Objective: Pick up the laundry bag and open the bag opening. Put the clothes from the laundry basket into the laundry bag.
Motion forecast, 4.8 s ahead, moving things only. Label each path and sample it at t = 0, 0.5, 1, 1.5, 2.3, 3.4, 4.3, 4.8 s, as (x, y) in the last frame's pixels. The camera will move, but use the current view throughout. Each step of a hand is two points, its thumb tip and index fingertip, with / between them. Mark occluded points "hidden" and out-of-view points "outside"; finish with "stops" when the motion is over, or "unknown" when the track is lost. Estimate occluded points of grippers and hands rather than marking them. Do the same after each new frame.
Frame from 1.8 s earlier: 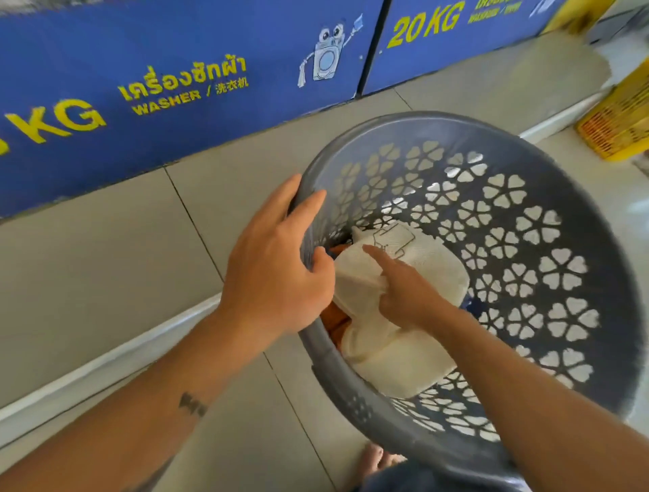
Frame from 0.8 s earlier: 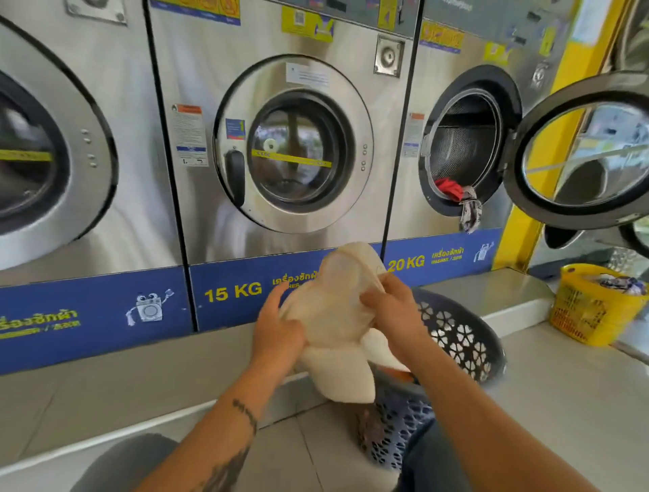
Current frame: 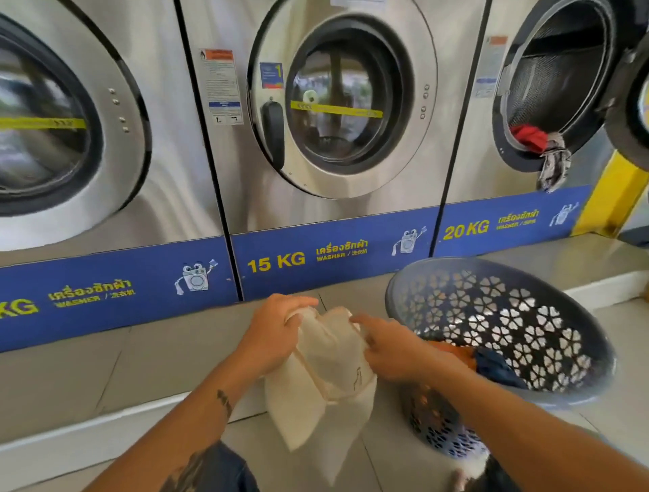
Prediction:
cream mesh laundry bag: (322, 380) (379, 342) (371, 340) (363, 332) (354, 349) (355, 351) (351, 354) (354, 358)
dark blue garment: (497, 367) (497, 367) (484, 387) (467, 359) (419, 341) (405, 346) (395, 340) (386, 328)
left hand: (297, 314)/(319, 302) (364, 287)/(377, 280) (371, 296)/(383, 293) (359, 281)/(369, 275) (346, 283)/(353, 282) (349, 281)/(356, 278) (350, 282)/(358, 282) (355, 284)/(363, 284)
right hand: (362, 353)/(346, 321) (438, 307)/(427, 297) (414, 391)/(404, 354) (428, 330)/(417, 320) (410, 306)/(400, 287) (422, 341)/(418, 337) (406, 336)/(406, 327) (393, 316)/(402, 310)

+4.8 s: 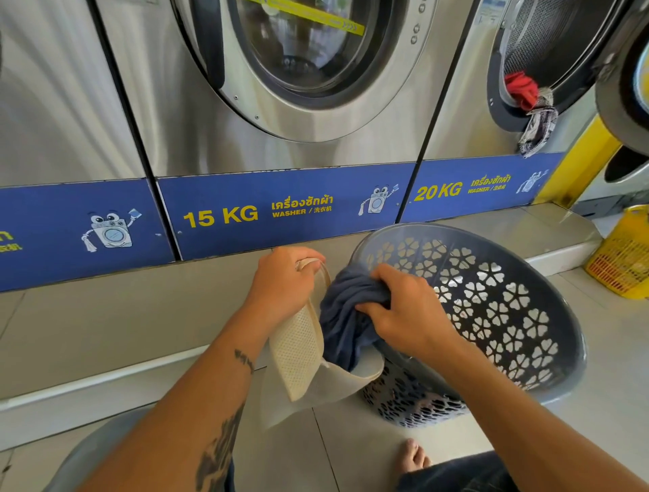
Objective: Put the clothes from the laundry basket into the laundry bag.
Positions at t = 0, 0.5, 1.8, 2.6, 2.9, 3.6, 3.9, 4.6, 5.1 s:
cream mesh laundry bag: (307, 355) (300, 348) (291, 352) (290, 356) (311, 414) (277, 462) (279, 447) (285, 432) (289, 420)
dark blue garment: (350, 317) (360, 327) (338, 322) (339, 334) (331, 350) (285, 412) (301, 414) (292, 406) (297, 390)
left hand: (315, 258)/(325, 257) (313, 259)/(322, 258) (287, 254)/(297, 253) (298, 264)/(310, 263) (285, 310)/(296, 310) (256, 355)/(267, 361) (260, 345)/(273, 347) (256, 337)/(268, 338) (272, 346)/(284, 346)
right hand: (360, 300)/(371, 293) (367, 320)/(369, 305) (365, 330)/(355, 307) (360, 332)/(349, 300) (327, 357)/(316, 332) (291, 434)/(289, 378) (323, 430)/(325, 395) (335, 427)/(324, 402) (338, 404)/(333, 401)

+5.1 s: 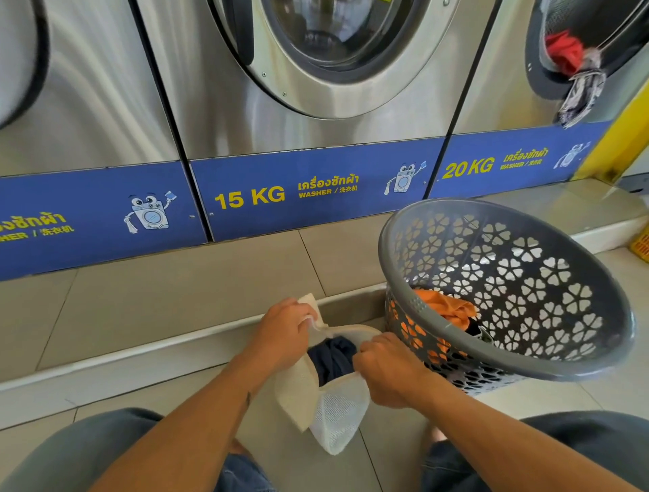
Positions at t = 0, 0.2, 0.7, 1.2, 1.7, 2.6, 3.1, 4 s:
cream mesh laundry bag: (324, 385) (330, 383) (341, 363) (364, 321) (358, 303) (347, 320) (322, 329) (328, 339)
dark blue garment: (332, 358) (336, 357) (358, 342) (380, 305) (373, 295) (366, 297) hidden hidden
orange garment: (444, 309) (444, 309) (444, 309) (438, 306) (434, 301) (428, 236) (400, 268) (378, 295)
left hand: (306, 316)/(317, 316) (311, 318)/(323, 315) (331, 272)/(347, 267) (351, 244)/(375, 236) (355, 243)/(371, 235) (343, 221)/(355, 210) (328, 227)/(337, 211) (329, 240)/(338, 227)
right hand: (371, 373)/(366, 370) (364, 351)/(348, 343) (434, 279)/(418, 264) (437, 306)/(412, 275) (400, 327)/(398, 321) (401, 230)/(411, 231) (374, 279)/(349, 262) (364, 326)/(362, 280)

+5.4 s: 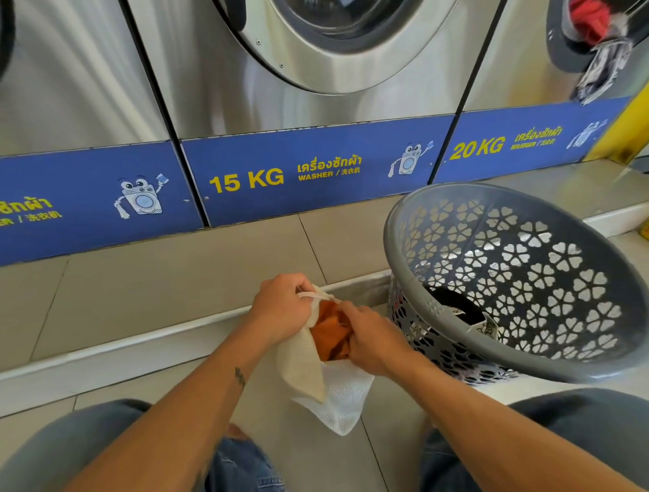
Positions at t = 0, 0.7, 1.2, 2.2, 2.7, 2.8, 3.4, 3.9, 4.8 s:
cream mesh laundry bag: (324, 370) (337, 371) (323, 361) (367, 315) (360, 302) (360, 303) (348, 303) (339, 324) (344, 325)
orange garment: (331, 331) (335, 335) (349, 331) (377, 299) (372, 292) (371, 293) (362, 284) hidden hidden
black printed garment: (461, 309) (461, 309) (461, 309) (461, 309) (451, 311) (450, 309) (459, 251) (478, 245) (457, 258)
left hand: (309, 296)/(318, 297) (300, 293)/(306, 285) (320, 268)/(333, 266) (349, 234)/(361, 231) (358, 238)/(367, 239) (356, 237)/(362, 239) (335, 202)/(340, 202) (336, 207)/(345, 210) (339, 209)/(350, 209)
right hand: (345, 335)/(332, 308) (364, 368)/(346, 335) (368, 363)/(349, 296) (430, 317)/(414, 275) (425, 324)/(415, 308) (425, 323)/(416, 310) (460, 243)/(452, 240) (371, 312)/(347, 254) (386, 285)/(389, 233)

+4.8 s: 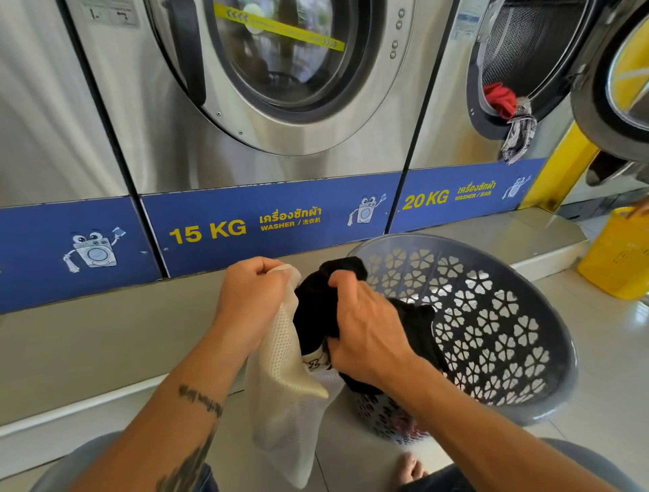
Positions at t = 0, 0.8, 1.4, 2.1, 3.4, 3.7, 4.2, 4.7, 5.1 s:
cream mesh laundry bag: (289, 383) (283, 387) (280, 391) (292, 421) (246, 460) (245, 448) (261, 436) (253, 441) (246, 443)
black printed garment: (360, 325) (345, 338) (331, 329) (323, 356) (242, 414) (242, 415) (266, 391) (249, 406) (240, 386)
left hand: (285, 267)/(294, 267) (287, 274)/(297, 270) (283, 274)/(292, 271) (266, 318)/(273, 318) (235, 358)/(239, 363) (240, 359)/(246, 363) (226, 355)/(238, 359) (217, 354)/(227, 362) (224, 350)/(232, 362)
right hand: (334, 338)/(333, 287) (348, 340)/(346, 302) (328, 379)/(300, 306) (300, 373)/(280, 332) (267, 412)/(267, 378) (261, 426)/(248, 407) (305, 396)/(308, 390) (273, 452)/(257, 407) (254, 453)/(228, 391)

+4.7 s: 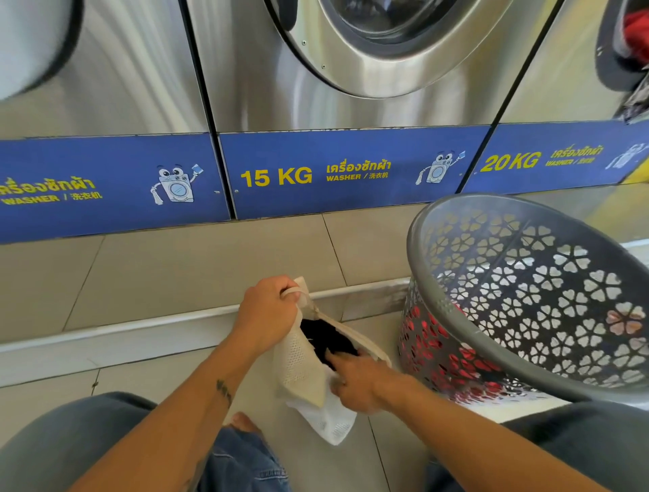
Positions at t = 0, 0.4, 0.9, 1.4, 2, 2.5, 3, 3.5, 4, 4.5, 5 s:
cream mesh laundry bag: (322, 373) (317, 374) (326, 370) (348, 361) (382, 343) (368, 325) (354, 329) (363, 344) (350, 360) (324, 379) (316, 371)
black printed garment: (327, 341) (324, 321) (332, 334) (358, 335) (390, 322) (381, 314) (371, 319) (373, 325) (358, 336) hidden hidden
red garment: (448, 350) (448, 350) (448, 350) (448, 350) (448, 350) (460, 348) (462, 350) (468, 298) (469, 216) (372, 321) (357, 348)
left hand: (292, 290)/(301, 299) (299, 288)/(306, 300) (305, 283)/(315, 292) (328, 279)/(341, 283) (371, 266)/(376, 265) (358, 262)/(378, 258) (342, 266)/(367, 271) (349, 272)/(366, 271) (323, 284)/(330, 283) (301, 286)/(311, 293) (299, 285)/(307, 287)
right hand: (335, 387)/(320, 346) (319, 384)/(297, 327) (351, 393)/(328, 372) (397, 391)/(364, 353) (467, 301)/(446, 266) (432, 364)/(413, 319) (432, 345)/(419, 323) (471, 301)/(460, 280) (470, 206)/(493, 164) (332, 348)/(318, 311) (320, 365)/(298, 336)

